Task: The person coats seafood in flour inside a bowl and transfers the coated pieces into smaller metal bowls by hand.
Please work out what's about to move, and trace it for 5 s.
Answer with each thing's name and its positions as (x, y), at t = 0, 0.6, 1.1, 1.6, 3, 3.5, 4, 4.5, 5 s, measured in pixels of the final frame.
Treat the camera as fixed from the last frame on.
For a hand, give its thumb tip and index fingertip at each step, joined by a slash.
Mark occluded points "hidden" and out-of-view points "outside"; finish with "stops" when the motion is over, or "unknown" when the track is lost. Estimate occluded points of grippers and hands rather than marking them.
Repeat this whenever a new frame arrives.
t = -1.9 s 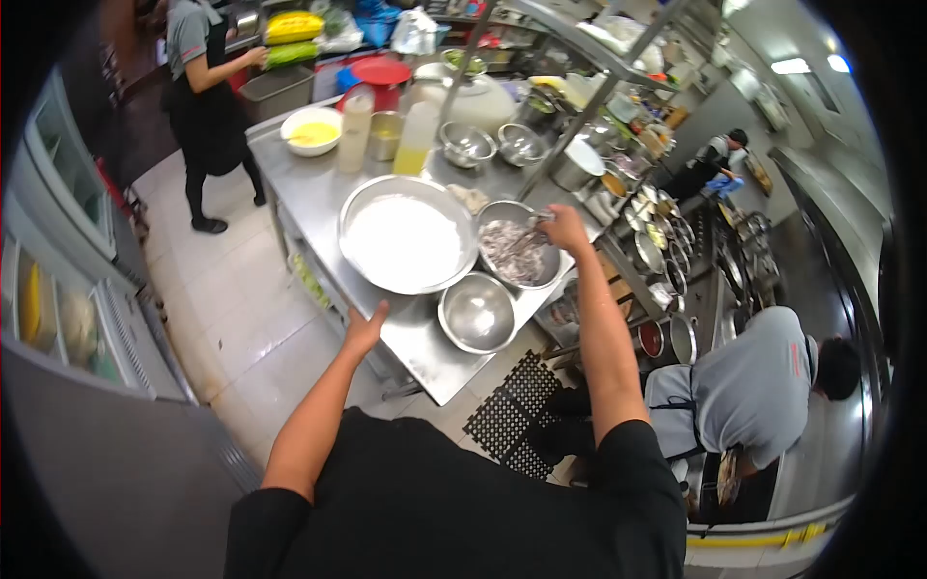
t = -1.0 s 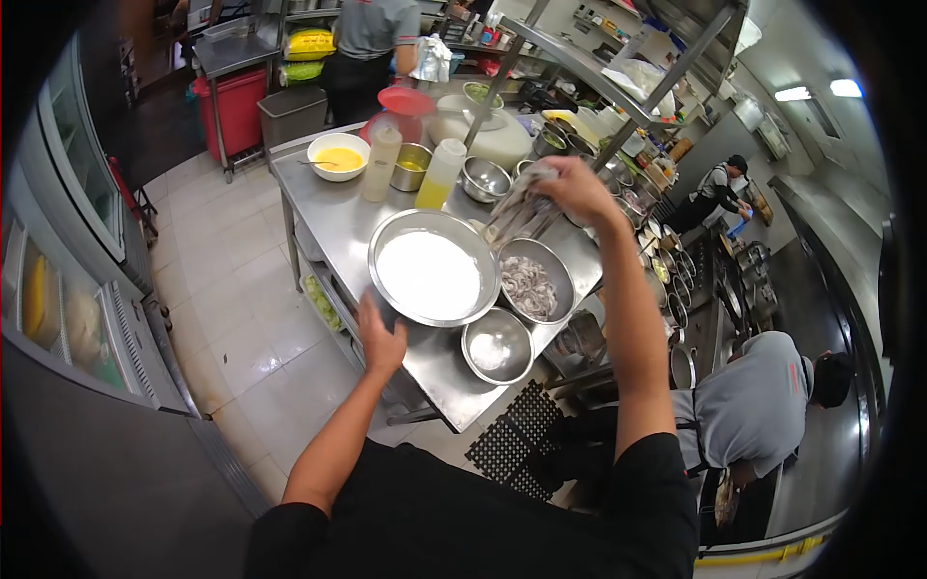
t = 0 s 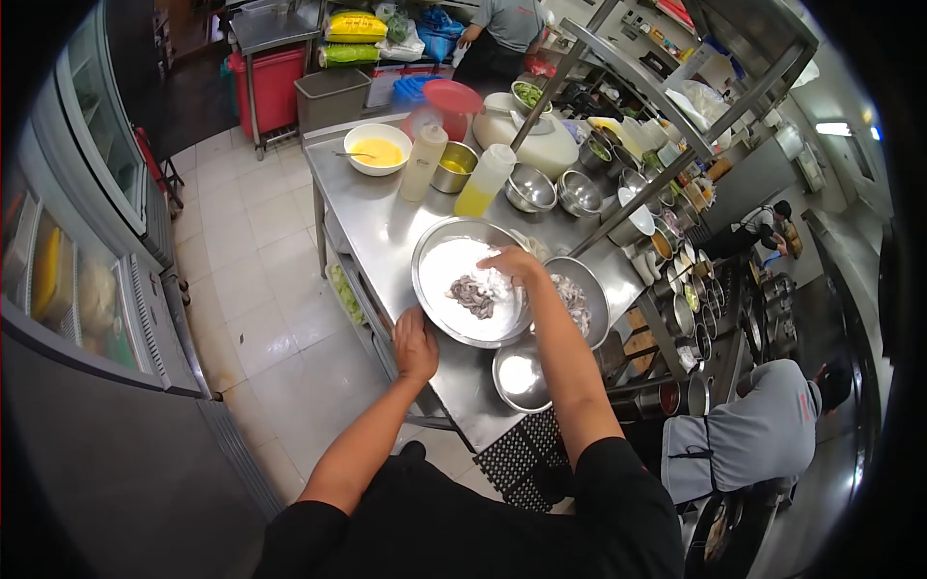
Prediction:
handful of squid pieces: (472, 295) (468, 280) (483, 275) (471, 286) (479, 292) (482, 278) (489, 279) (489, 281) (476, 290)
right hand: (476, 266)/(486, 258) (468, 300)/(469, 264) (494, 291)/(501, 256) (490, 296)/(497, 272) (466, 260)/(464, 245) (481, 280)/(479, 253) (493, 279)/(501, 258) (495, 278)/(503, 260) (502, 291)/(505, 267)

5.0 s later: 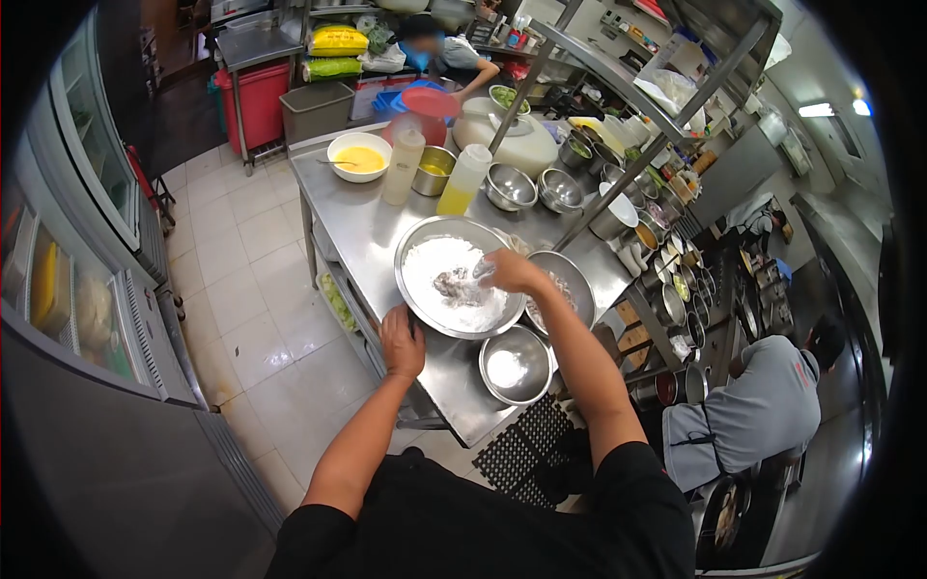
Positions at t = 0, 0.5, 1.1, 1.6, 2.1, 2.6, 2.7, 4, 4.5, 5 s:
handful of squid pieces: (458, 285) (461, 273) (457, 289) (453, 291) (471, 268) (464, 277) (463, 279) (450, 279) (445, 286) (471, 268)
right hand: (482, 284)/(485, 261) (474, 270)/(467, 248) (483, 304)/(484, 274) (470, 296)/(443, 270) (491, 269)/(478, 248) (480, 279)/(478, 260) (474, 292)/(466, 269) (488, 286)/(483, 263) (462, 291)/(440, 262) (490, 263)/(476, 241)

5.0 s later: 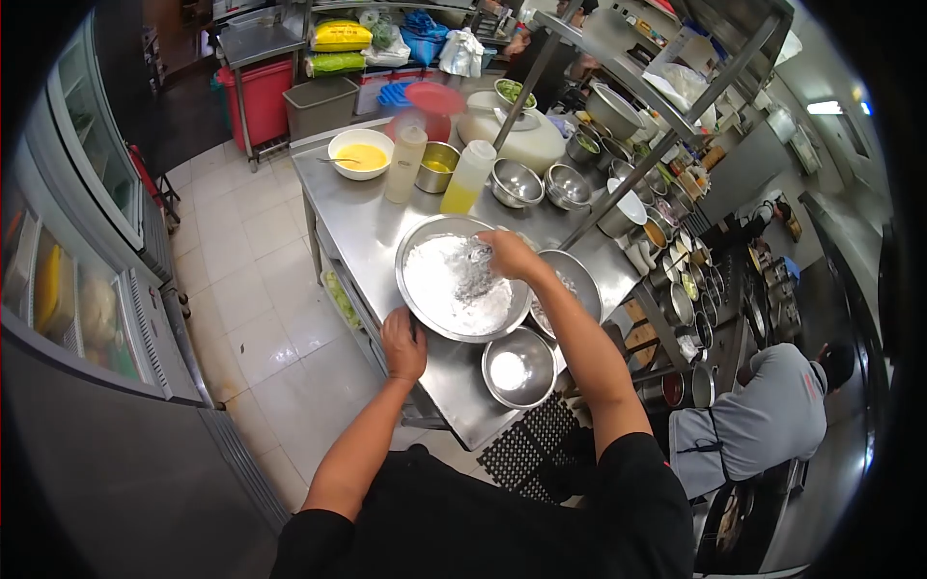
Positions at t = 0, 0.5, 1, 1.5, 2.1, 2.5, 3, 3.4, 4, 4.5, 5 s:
handful of squid pieces: (474, 269) (463, 290) (467, 291) (483, 272) (570, 228) (584, 305) (509, 371) stops
right hand: (493, 264)/(479, 241) (482, 295)/(455, 268) (489, 286)/(467, 261) (506, 268)/(494, 252) (585, 228)/(575, 209) (595, 307)/(591, 289) (539, 336)/(526, 318) (490, 293)/(483, 281) (555, 357)/(548, 340) (556, 320)/(544, 291) (585, 290)/(581, 283)

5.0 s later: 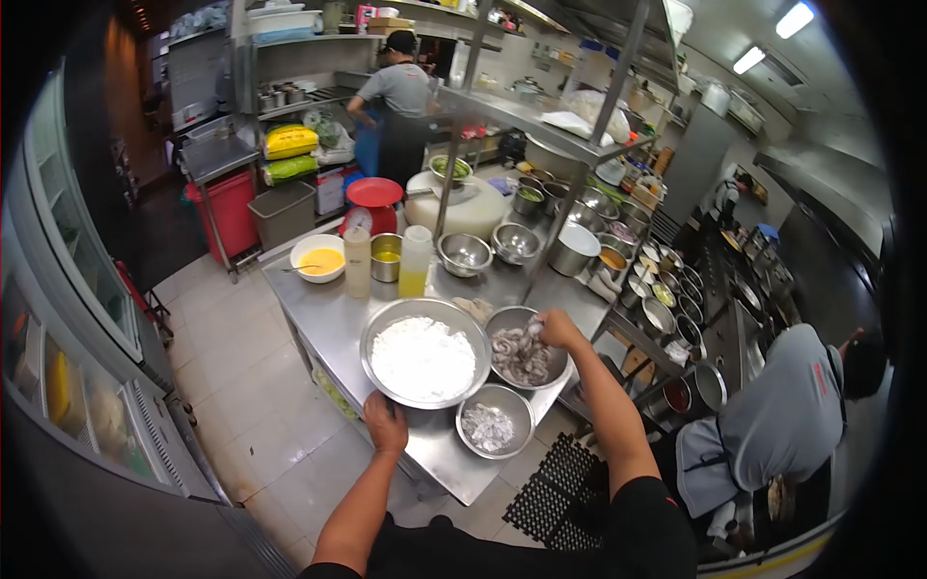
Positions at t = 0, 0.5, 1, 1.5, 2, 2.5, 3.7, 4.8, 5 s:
handful of squid pieces: (533, 345) (545, 319) (538, 338) (505, 276) (411, 351) (417, 359) (426, 365) (429, 340) (425, 339)
right hand: (541, 336)/(537, 330) (558, 312)/(552, 309) (546, 334)/(543, 328) (509, 270)/(499, 266) (420, 347)/(413, 335) (447, 345)/(442, 325) (421, 356)/(420, 336) (434, 331)/(430, 315) (434, 330)/(425, 317)

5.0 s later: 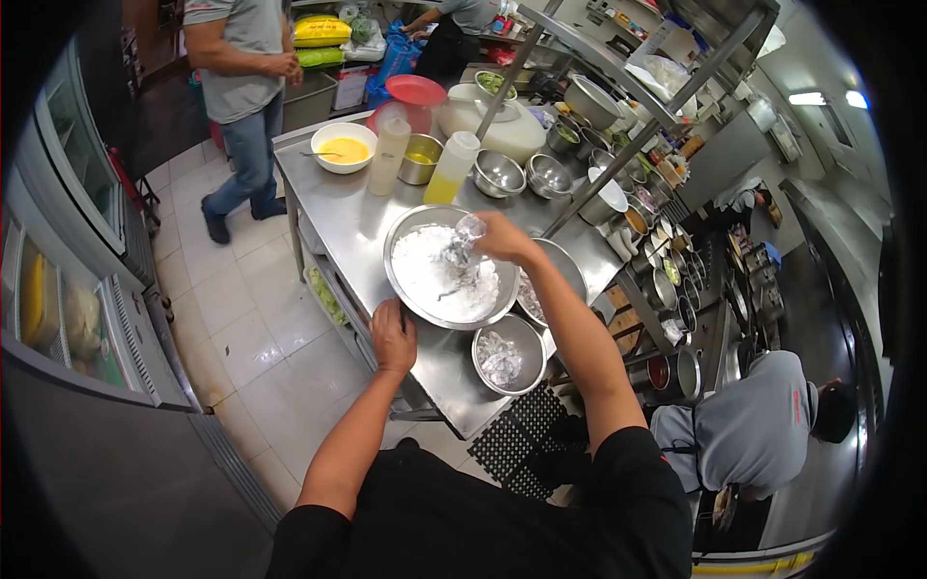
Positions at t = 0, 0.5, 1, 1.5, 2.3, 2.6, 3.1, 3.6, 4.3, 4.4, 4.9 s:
handful of squid pieces: (459, 253) (464, 242) (441, 275) (446, 263) (458, 245) (454, 251) (441, 264) (449, 256) (454, 264) (450, 267) (442, 267)
right hand: (472, 246)/(463, 229) (480, 236)/(471, 220) (486, 274)/(474, 263) (458, 264)/(450, 248) (472, 238)/(471, 219) (469, 249)/(464, 230) (478, 267)/(463, 246) (472, 250)/(451, 230) (470, 268)/(462, 247) (473, 279)/(464, 253) (457, 273)/(436, 244)

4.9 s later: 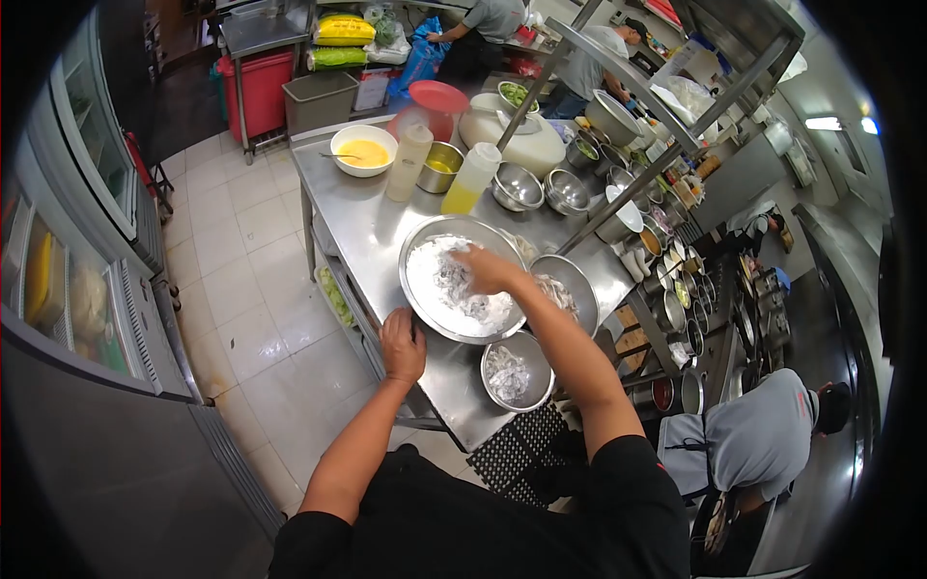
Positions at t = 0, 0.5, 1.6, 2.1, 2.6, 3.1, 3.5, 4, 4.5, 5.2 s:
handful of squid pieces: (458, 279) (467, 284) (474, 275) (469, 283) (474, 264) (555, 322) (512, 370) stops
right hand: (472, 286)/(453, 256) (483, 282)/(464, 259) (496, 273)/(487, 252) (485, 286)/(475, 264) (492, 268)/(485, 247) (566, 329)/(553, 312) (541, 358)/(535, 337) (482, 288)/(467, 268) (478, 278)/(467, 267) (490, 257)/(491, 239)

